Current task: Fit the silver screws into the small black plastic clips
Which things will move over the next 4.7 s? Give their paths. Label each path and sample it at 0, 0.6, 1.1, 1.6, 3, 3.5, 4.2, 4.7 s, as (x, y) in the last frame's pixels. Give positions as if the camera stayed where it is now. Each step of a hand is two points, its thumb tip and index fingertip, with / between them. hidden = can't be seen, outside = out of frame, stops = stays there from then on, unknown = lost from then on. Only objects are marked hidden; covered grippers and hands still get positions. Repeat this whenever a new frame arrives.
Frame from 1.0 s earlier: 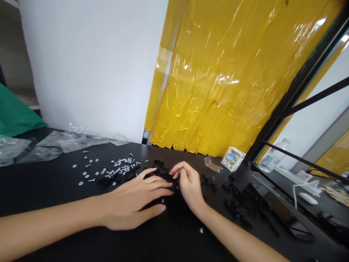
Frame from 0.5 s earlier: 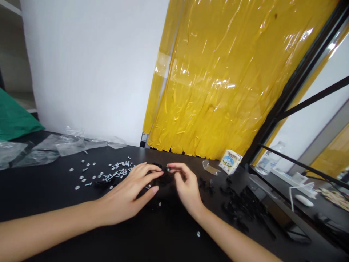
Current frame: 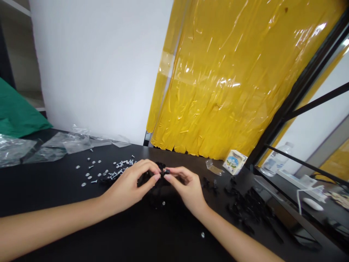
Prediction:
silver screw: (165, 170) (162, 175) hidden hidden (161, 176) stops
left hand: (158, 179)/(161, 179) (158, 177)/(159, 177) (157, 179)/(156, 183) (155, 181)/(156, 186) (157, 177)/(157, 175) (156, 181)/(157, 183) (156, 179)/(158, 177) (157, 180)/(157, 181)
right hand: (167, 177)/(166, 169) (162, 182)/(162, 177) (163, 185)/(162, 180) (162, 188)/(161, 183) (164, 183)/(164, 177) (161, 187)/(162, 182) (163, 185)/(163, 179) (163, 184)/(163, 179)

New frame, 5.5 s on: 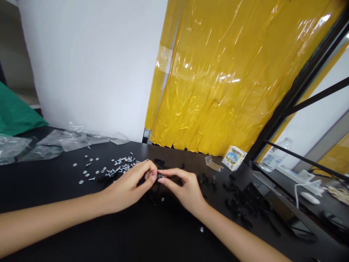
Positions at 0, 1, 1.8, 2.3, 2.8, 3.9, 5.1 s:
left hand: (155, 175)/(153, 180) (157, 176)/(155, 179) (154, 174)/(153, 180) (154, 176)/(155, 178) (154, 176)/(155, 181) (155, 175)/(156, 172) (151, 165)/(151, 168)
right hand: (161, 182)/(159, 173) (160, 185)/(161, 179) (159, 187)/(159, 180) (160, 184)/(160, 176) (157, 190)/(159, 179) (160, 184)/(163, 175) (162, 180)/(162, 171)

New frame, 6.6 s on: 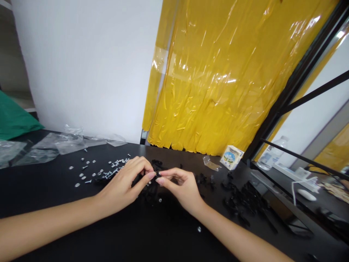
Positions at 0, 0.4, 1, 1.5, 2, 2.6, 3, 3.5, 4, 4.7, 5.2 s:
small black plastic clip: (157, 175) (156, 176) (155, 179) (153, 182) (157, 174) (159, 174) (157, 176) (159, 173) (159, 174) (159, 176) (157, 178)
right hand: (158, 182)/(159, 176) (159, 183)/(159, 177) (158, 184)/(158, 178) (155, 189)/(156, 181) (162, 177)/(162, 172) (164, 177)/(161, 172) (163, 178)/(160, 172) (161, 180)/(162, 172) (165, 176)/(163, 168) (165, 178)/(162, 171) (164, 181)/(161, 175)

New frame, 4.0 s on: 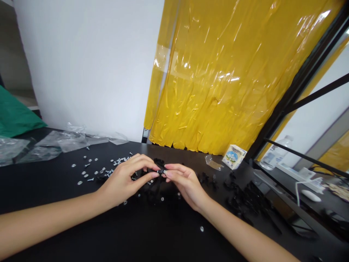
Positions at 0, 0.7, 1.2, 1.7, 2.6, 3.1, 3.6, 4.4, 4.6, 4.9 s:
small black plastic clip: (161, 172) (162, 175) (160, 176) (162, 173) (160, 174) (162, 173) (162, 176) (158, 180) (156, 183) (161, 177)
silver screw: (164, 172) (164, 175) (164, 177) (166, 172) (161, 176) (164, 172) (165, 175) (158, 177) (158, 179) (160, 174)
left hand: (155, 175)/(158, 171) (154, 176)/(156, 179) (152, 178)/(155, 182) (153, 176)/(156, 171) (151, 175)/(149, 179) (156, 177)/(158, 171) (156, 181)/(159, 179) (153, 180)/(154, 185) (152, 180)/(153, 187) (154, 178)/(154, 181)
right hand: (168, 174)/(166, 167) (168, 177)/(165, 170) (167, 179)/(164, 173) (169, 176)/(167, 168) (164, 178)/(163, 171) (169, 173)/(167, 167) (167, 176)/(163, 169) (161, 181)/(159, 179) (160, 186)/(159, 181) (162, 178)/(161, 176)

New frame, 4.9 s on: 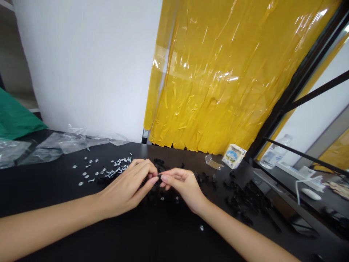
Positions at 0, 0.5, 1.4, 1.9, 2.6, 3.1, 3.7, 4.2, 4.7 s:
left hand: (154, 179)/(154, 181) (154, 178)/(156, 177) (155, 174)/(155, 174) (154, 177)/(157, 175) (155, 180)/(158, 183) (157, 184)/(159, 183) (155, 182)/(158, 185) (154, 179)/(155, 183) (155, 178)/(157, 176)

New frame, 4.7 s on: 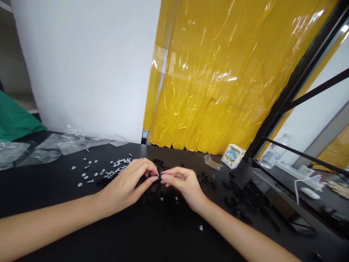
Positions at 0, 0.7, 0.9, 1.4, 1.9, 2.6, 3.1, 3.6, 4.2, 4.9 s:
small black plastic clip: (160, 176) (159, 177) (157, 179) (159, 174) (160, 177) (157, 183) (160, 179) (162, 174) (159, 174) (157, 180)
left hand: (154, 178)/(156, 176) (153, 179)/(155, 179) (154, 177)/(154, 177) (153, 174)/(155, 170) (153, 180)/(158, 178) (151, 184)/(155, 186) (155, 189)/(152, 196) (150, 182)/(151, 184) (153, 175)/(154, 178) (152, 180)/(153, 186)
right hand: (163, 179)/(163, 175) (162, 180)/(163, 177) (158, 185)/(161, 180) (161, 181)/(162, 175) (164, 177)/(161, 173) (161, 181)/(159, 181) (158, 189)/(165, 187) (166, 172)/(162, 173) (164, 173)/(161, 174) (161, 178)/(161, 181)

